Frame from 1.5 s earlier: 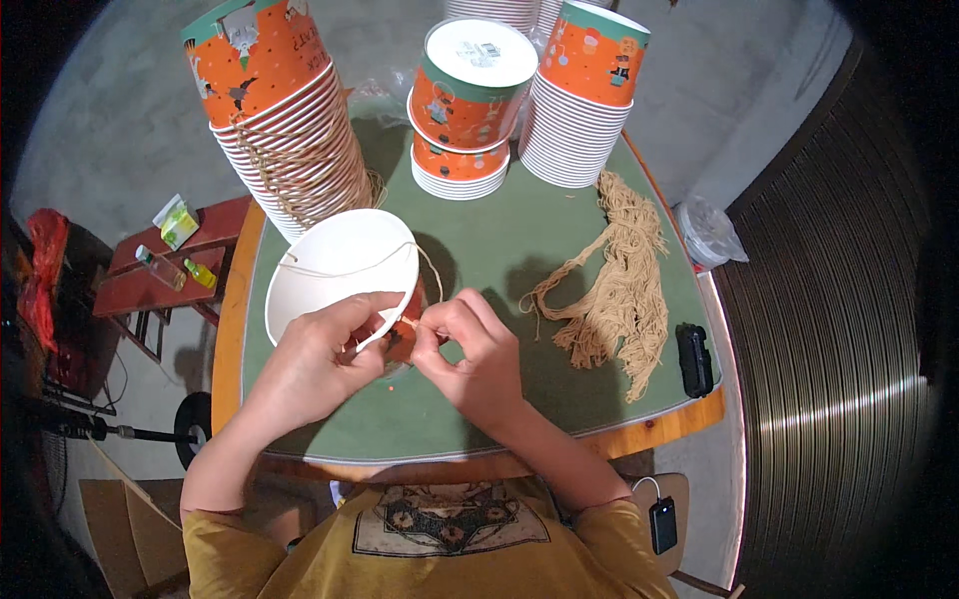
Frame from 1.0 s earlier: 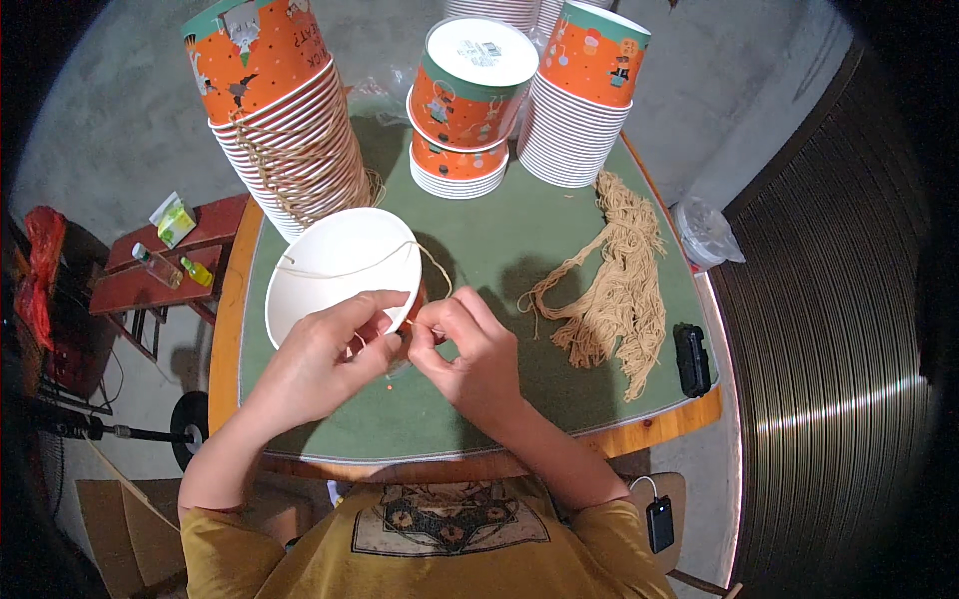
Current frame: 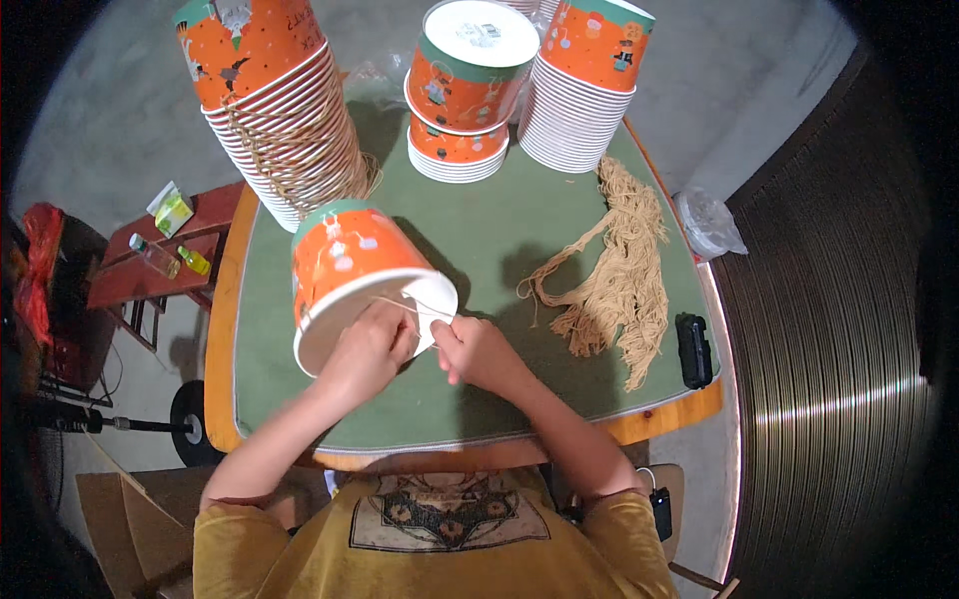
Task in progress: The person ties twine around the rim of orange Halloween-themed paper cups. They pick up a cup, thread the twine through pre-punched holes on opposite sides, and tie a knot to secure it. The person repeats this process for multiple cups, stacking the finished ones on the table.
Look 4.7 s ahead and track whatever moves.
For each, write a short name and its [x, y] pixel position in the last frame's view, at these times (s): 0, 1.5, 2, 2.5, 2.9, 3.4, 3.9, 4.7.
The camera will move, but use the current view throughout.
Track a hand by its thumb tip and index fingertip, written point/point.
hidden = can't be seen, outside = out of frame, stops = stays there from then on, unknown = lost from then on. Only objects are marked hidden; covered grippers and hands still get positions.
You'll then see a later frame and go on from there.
orange Halloween paper cup: [364, 285] [402, 282] [403, 278] [406, 249] [408, 251] [409, 249] [402, 243] [405, 239]
strand of tan twine: [402, 304] [400, 342] [400, 320] [403, 286] [430, 294] [427, 291] [421, 281] [426, 281]
left hand: [407, 331]/[402, 326] [435, 339]/[439, 324] [438, 337]/[428, 343] [453, 302]/[449, 295] [463, 296]/[455, 307] [463, 301]/[459, 302] [453, 291]/[445, 293] [434, 296]/[442, 284]
right hand: [433, 329]/[441, 351] [418, 340]/[420, 323] [406, 283]/[396, 268] [440, 295]/[421, 275] [472, 315]/[480, 303] [473, 321]/[480, 315] [475, 313]/[478, 303] [458, 292]/[466, 287]

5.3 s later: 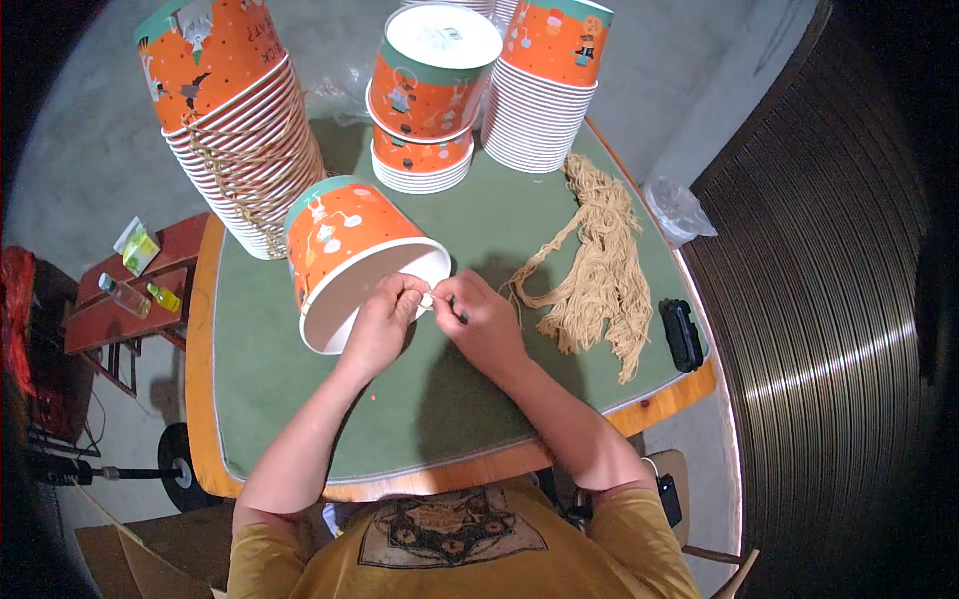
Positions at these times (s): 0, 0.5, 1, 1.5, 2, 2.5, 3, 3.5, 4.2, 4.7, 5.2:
orange Halloween paper cup: [360, 262] [362, 258] [362, 258] [365, 258] [389, 274] [385, 261] stops
strand of tan twine: [396, 292] [405, 277] [396, 275] [404, 288] [385, 316] [384, 302] [415, 305] stops
left hand: [416, 294]/[419, 292] [416, 292]/[417, 265] [417, 301]/[421, 298] [427, 309]/[427, 312] [426, 334]/[423, 325] [438, 320]/[435, 313] [443, 315]/[443, 321] [439, 310]/[440, 320] [438, 308]/[440, 319] [438, 309]/[439, 322] [437, 321]/[440, 322]
right hand: [440, 304]/[446, 295] [428, 311]/[437, 302] [433, 304]/[440, 301] [440, 304]/[446, 308] [415, 331]/[420, 327] [418, 270]/[408, 281] [457, 325]/[463, 311] [458, 328]/[461, 315] [448, 329]/[459, 321] [448, 330]/[457, 323] [448, 333]/[452, 325]

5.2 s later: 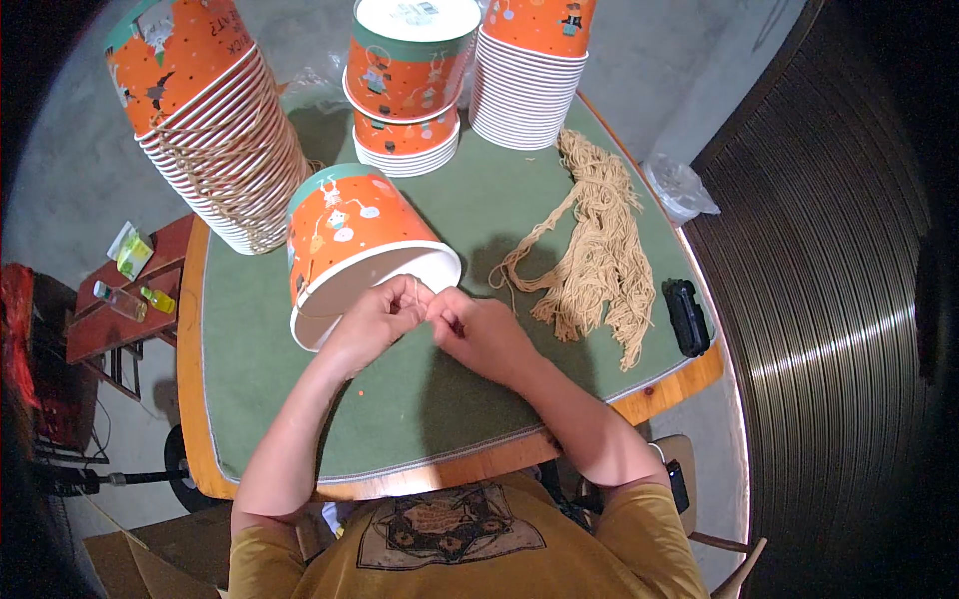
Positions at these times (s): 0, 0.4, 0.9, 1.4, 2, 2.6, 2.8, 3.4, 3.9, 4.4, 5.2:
left hand: [425, 309]/[428, 310] [421, 308]/[414, 309] [420, 304]/[423, 303] [421, 299]/[421, 303] [422, 308]/[423, 305] [420, 302]/[413, 302] [421, 299]/[410, 301] [424, 303]/[406, 306] [424, 304]/[419, 300] stops
right hand: [437, 322]/[441, 313] [440, 317]/[443, 301] [433, 318]/[441, 308] [430, 320]/[441, 312] [441, 316]/[436, 307] [439, 306]/[437, 291] [436, 307]/[432, 289] [436, 307]/[436, 301] [437, 309]/[446, 300] stops

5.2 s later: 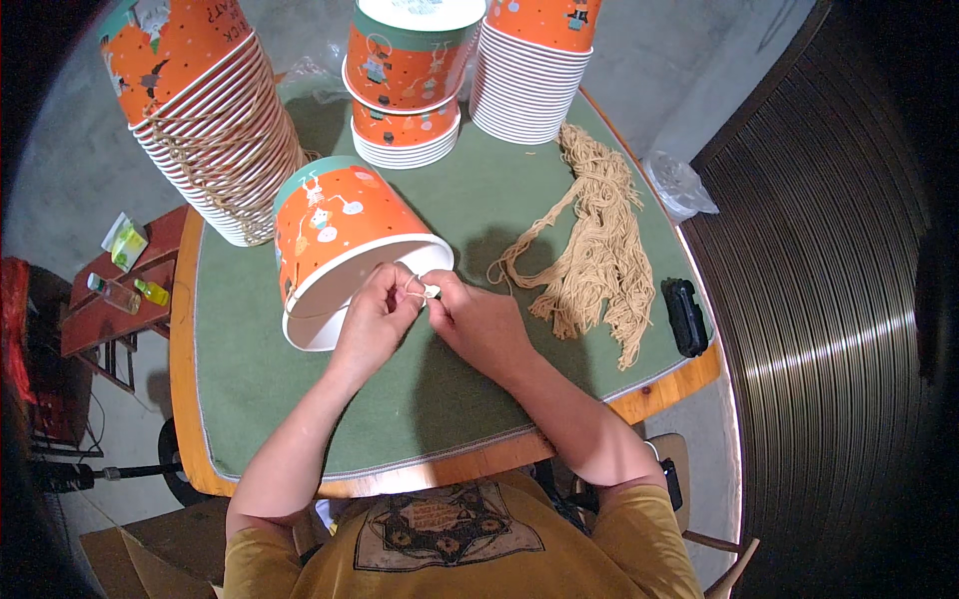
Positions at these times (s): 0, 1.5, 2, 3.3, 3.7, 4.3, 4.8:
strand of tan twine: [411, 288] [398, 284] [369, 293] [369, 307] [369, 305] [383, 295] [382, 290]
left hand: [416, 297]/[411, 295] [396, 284]/[393, 295] [410, 293]/[406, 301] [397, 319]/[385, 320] [394, 322]/[385, 315] [391, 317]/[383, 315] [390, 324]/[384, 302]
right hand: [435, 302]/[440, 288] [432, 332]/[443, 316] [427, 346]/[437, 328] [414, 332]/[413, 305] [407, 336]/[400, 306] [408, 330]/[418, 323] [406, 321]/[416, 317]

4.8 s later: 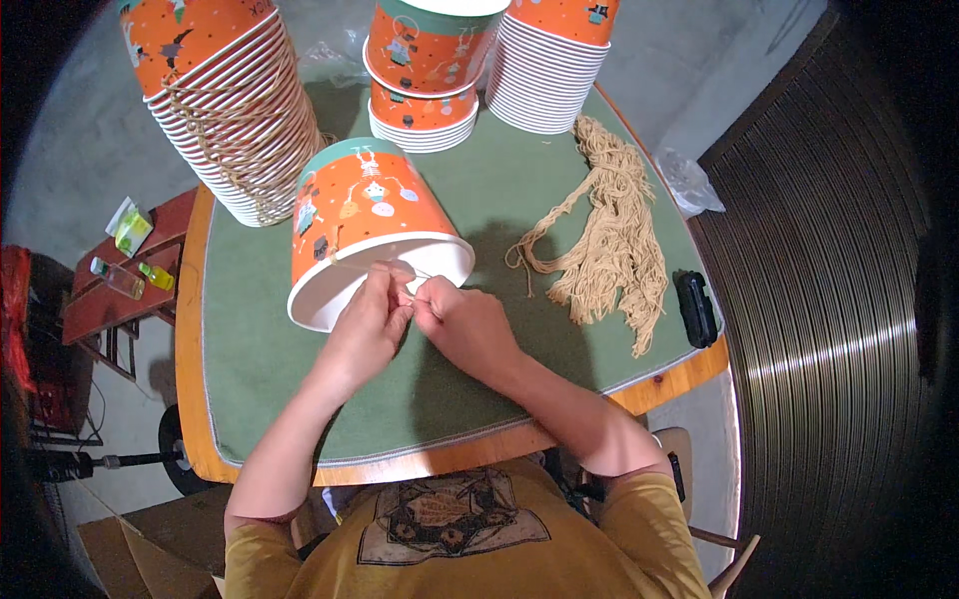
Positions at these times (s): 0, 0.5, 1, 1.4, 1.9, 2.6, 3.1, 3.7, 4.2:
orange Halloween paper cup: [373, 232] [381, 229] [375, 231] [377, 230] [377, 230] [366, 230] [358, 232] [348, 235] [345, 233]
strand of tan twine: [399, 273] [396, 266] [394, 272] [391, 268] [390, 268] [384, 268] [379, 275] [368, 288] [363, 288]
left hand: [407, 307]/[401, 284] [406, 310]/[401, 299] [398, 303]/[396, 299] [395, 307]/[395, 297] [400, 314]/[396, 303] [397, 317]/[390, 304] [390, 312]/[385, 301] [391, 313]/[387, 297] [397, 312]/[390, 286]

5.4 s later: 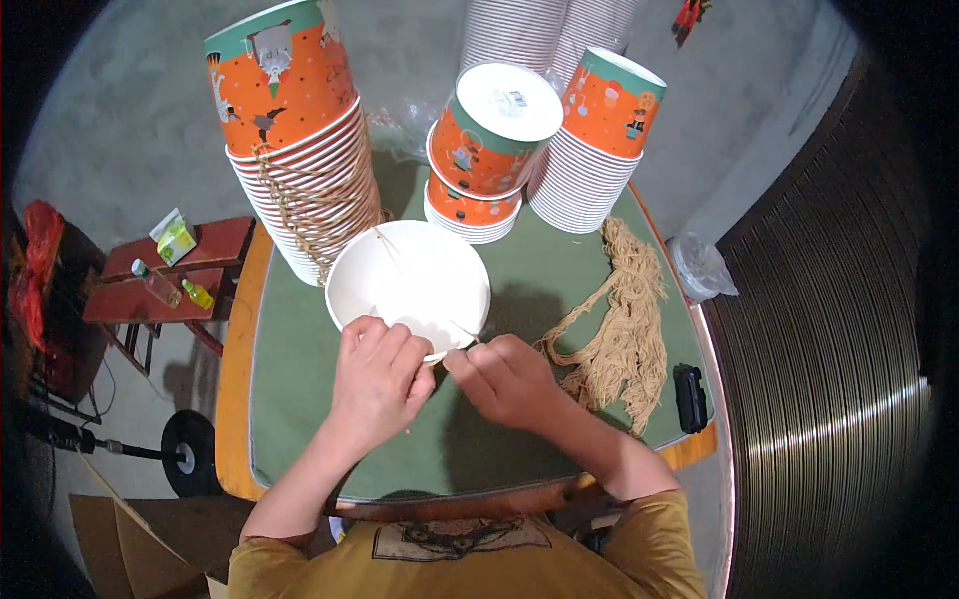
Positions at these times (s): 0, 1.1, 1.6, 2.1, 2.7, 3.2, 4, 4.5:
orange Halloween paper cup: [408, 292] [409, 288] [404, 216] outside [285, 46] [293, 65] [285, 70] [285, 70]
strand of tan twine: [427, 299] [435, 232] [379, 160] [284, 40] [297, 85] [308, 107] [274, 170] [274, 170]
orange Halloween paper cup: [491, 130] [491, 130] [491, 130] [491, 130] [491, 130] [491, 130] [486, 130] [569, 224]
left hand: [418, 368]/[420, 355] [409, 360]/[414, 320] [298, 291]/[274, 198] [137, 13]/outside [201, 51]/[230, 41] [208, 70]/[231, 55] [497, 590]/[532, 579] outside
right hand: [462, 372]/[450, 360] [488, 302]/[493, 289] [504, 243]/[507, 260] outside outside/[324, 10] [333, 21]/[343, 34] [484, 124]/[497, 106] [625, 259]/[634, 262]

